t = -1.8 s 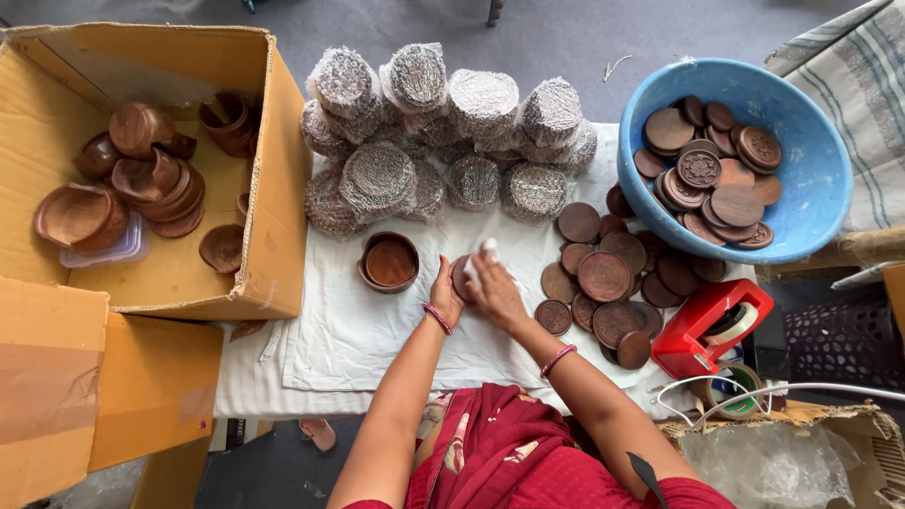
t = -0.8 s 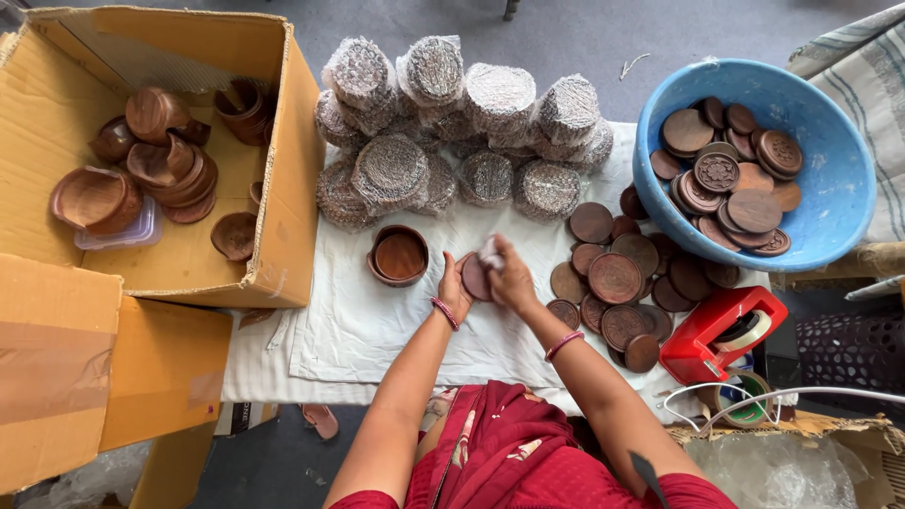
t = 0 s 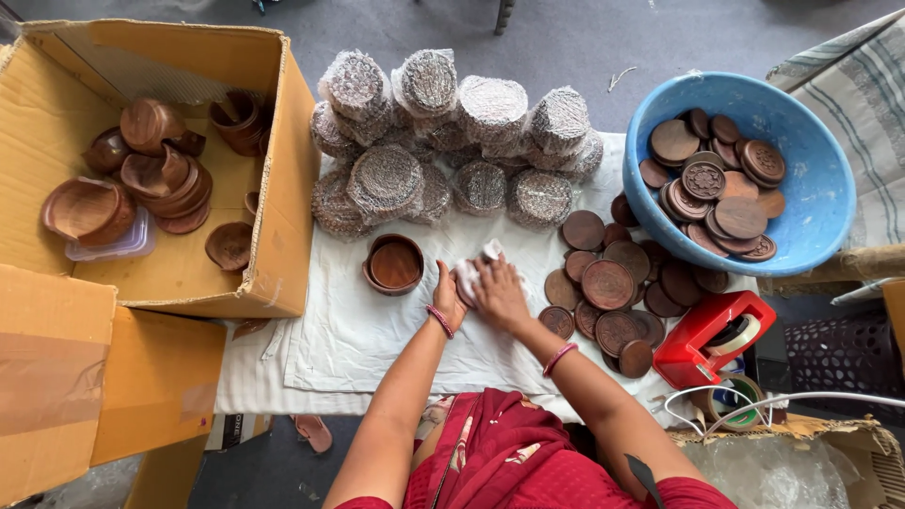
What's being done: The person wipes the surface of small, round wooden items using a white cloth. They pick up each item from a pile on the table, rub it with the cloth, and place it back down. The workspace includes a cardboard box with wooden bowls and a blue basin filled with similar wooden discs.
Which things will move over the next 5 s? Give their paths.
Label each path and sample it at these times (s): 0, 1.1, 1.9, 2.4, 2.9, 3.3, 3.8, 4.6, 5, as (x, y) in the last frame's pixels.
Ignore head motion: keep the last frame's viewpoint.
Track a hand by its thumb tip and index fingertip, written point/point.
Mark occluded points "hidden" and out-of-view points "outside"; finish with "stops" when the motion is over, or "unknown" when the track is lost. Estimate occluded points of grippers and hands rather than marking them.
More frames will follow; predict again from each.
white cloth: (477, 271) (472, 290) (486, 278) (468, 283) (471, 284) (471, 272) (473, 268) (488, 287) (481, 272)
right hand: (474, 283)/(477, 256) (475, 307)/(464, 287) (482, 285)/(482, 265) (479, 291)/(478, 264) (464, 307)/(460, 273) (468, 292)/(468, 261) (477, 286)/(473, 261) (477, 308)/(467, 292) (477, 292)/(463, 278)

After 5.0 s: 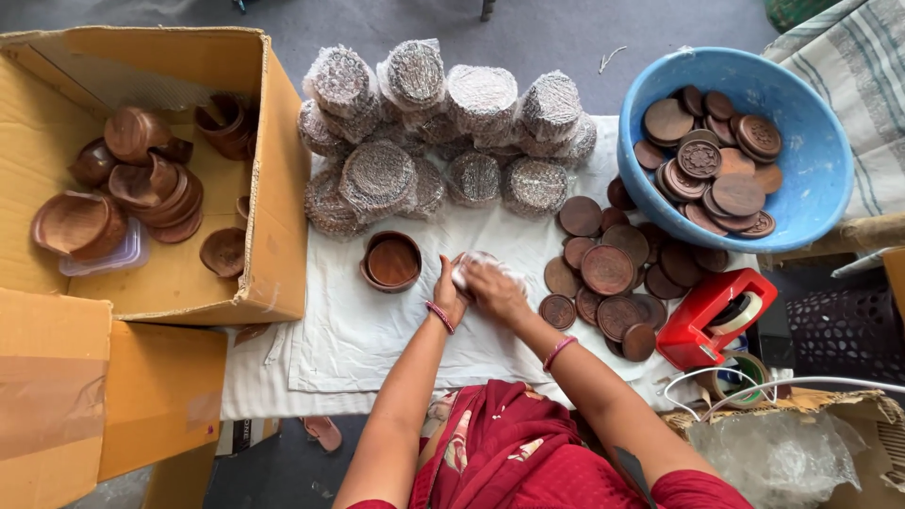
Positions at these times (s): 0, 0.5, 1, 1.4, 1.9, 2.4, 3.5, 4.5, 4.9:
white cloth: (477, 266) (492, 292) (490, 265) (475, 263) (476, 262) (474, 252) (505, 292) (623, 265) (614, 269)
purplish-red wooden coaster: (468, 274) (475, 277) (469, 274) (468, 274) (466, 274) (463, 275) (467, 268) (399, 263) (403, 268)
left hand: (439, 255)/(467, 251) (454, 264)/(465, 256) (446, 253)/(464, 253) (442, 259)/(461, 251) (444, 262)/(458, 252) (441, 261)/(461, 254) (438, 262)/(454, 258) (399, 263)/(370, 237) (396, 261)/(381, 241)
right hand: (474, 287)/(459, 273) (476, 308)/(469, 286) (490, 273)/(482, 257) (457, 283)/(464, 254) (455, 289)/(455, 255) (478, 276)/(463, 254) (461, 287)/(448, 266) (627, 254)/(627, 248) (590, 288)/(617, 258)

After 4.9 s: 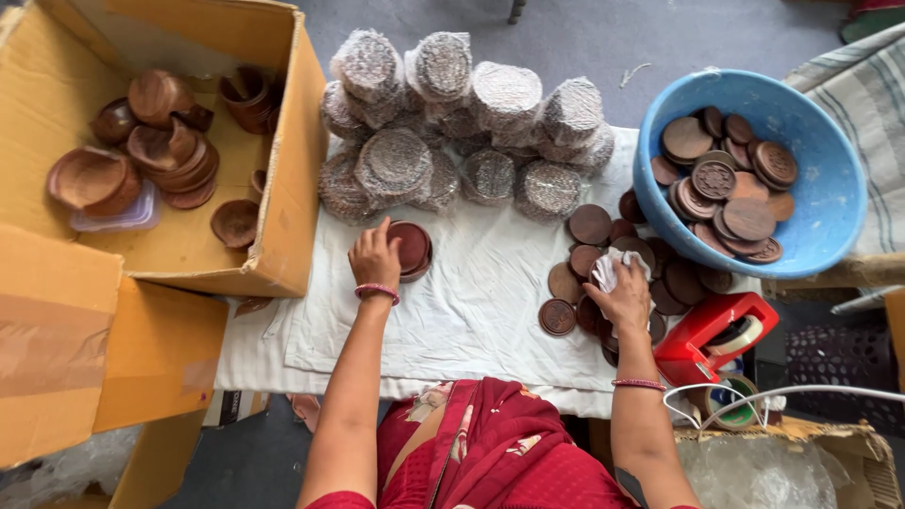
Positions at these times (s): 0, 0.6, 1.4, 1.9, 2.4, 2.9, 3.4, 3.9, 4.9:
white cloth: (614, 269) (523, 245) (501, 238) (504, 261) (496, 264) (505, 258) (535, 256) (553, 282) (493, 253)
purplish-red wooden coaster: (406, 246) (502, 277) hidden hidden hidden (515, 260) (512, 275) (543, 254) (546, 256)
brown rimmed wooden coaster: (605, 281) (506, 244) (487, 261) (494, 258) (498, 260) (497, 261) (495, 262) (461, 246) hidden
left hand: (399, 239)/(387, 218) (490, 234)/(507, 243) (469, 242)/(486, 237) (471, 242)/(488, 242) (472, 243)/(480, 244) (479, 243)/(488, 244) (475, 245)/(482, 246) (434, 243)/(437, 240) (441, 242)/(478, 240)
right hand: (587, 285)/(618, 258) (521, 268)/(520, 248) (495, 258)/(494, 239) (511, 285)/(498, 268) (499, 291)/(491, 274) (488, 284)/(485, 262) (538, 269)/(531, 255) (506, 270)/(500, 260) (469, 270)/(472, 239)

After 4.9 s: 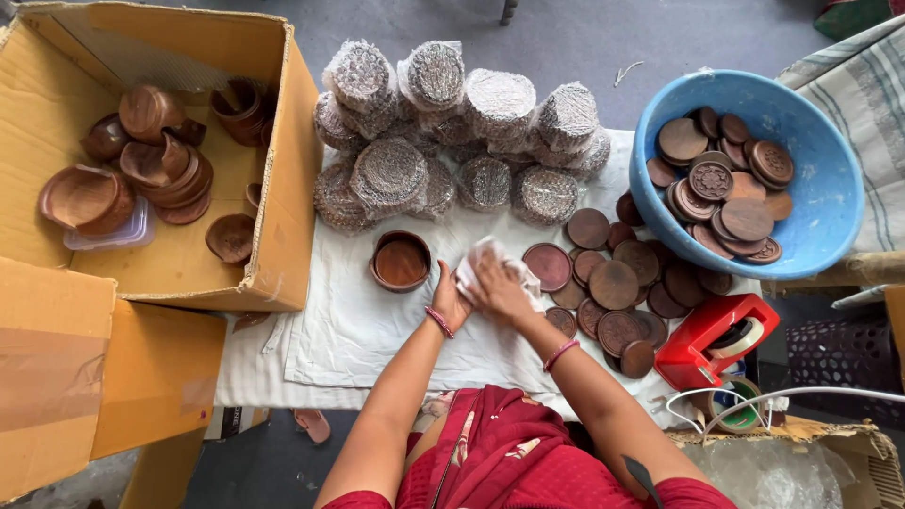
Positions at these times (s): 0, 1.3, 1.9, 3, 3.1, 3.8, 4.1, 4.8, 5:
white cloth: (491, 269) (491, 274) (514, 288) (489, 276) (482, 279) (489, 243) (481, 238) (476, 258) (465, 257)
brown rimmed wooden coaster: hidden hidden hidden hidden (472, 259) (474, 283) (467, 283) (473, 275) (474, 273)
left hand: (439, 259)/(476, 256) (430, 261)/(470, 255) (465, 266)/(500, 268) (449, 248)/(471, 247) (446, 249)/(473, 246) (434, 259)/(485, 252) (434, 253)/(484, 249) stops
right hand: (468, 287)/(470, 255) (461, 287)/(463, 255) (485, 299)/(480, 277) (474, 281)/(480, 265) (470, 282)/(472, 267) (477, 267)/(485, 238) (466, 273)/(478, 247) (474, 261)/(486, 227) (460, 269)/(466, 250)

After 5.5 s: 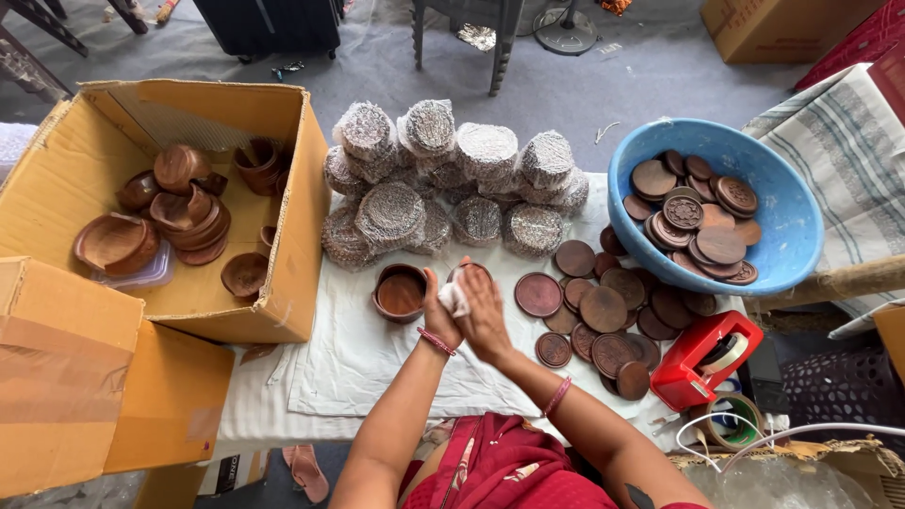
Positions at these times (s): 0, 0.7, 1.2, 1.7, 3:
white cloth: (454, 294) (461, 290) (485, 261) (476, 269) (507, 279)
left hand: (424, 269)/(466, 259) (449, 271)/(481, 265) (450, 269)/(487, 264) (449, 264)/(487, 259) (469, 272)/(457, 260)
right hand: (455, 308)/(460, 275) (467, 297)/(476, 265) (490, 262)/(511, 239) (479, 278)/(497, 250) (489, 288)/(489, 281)

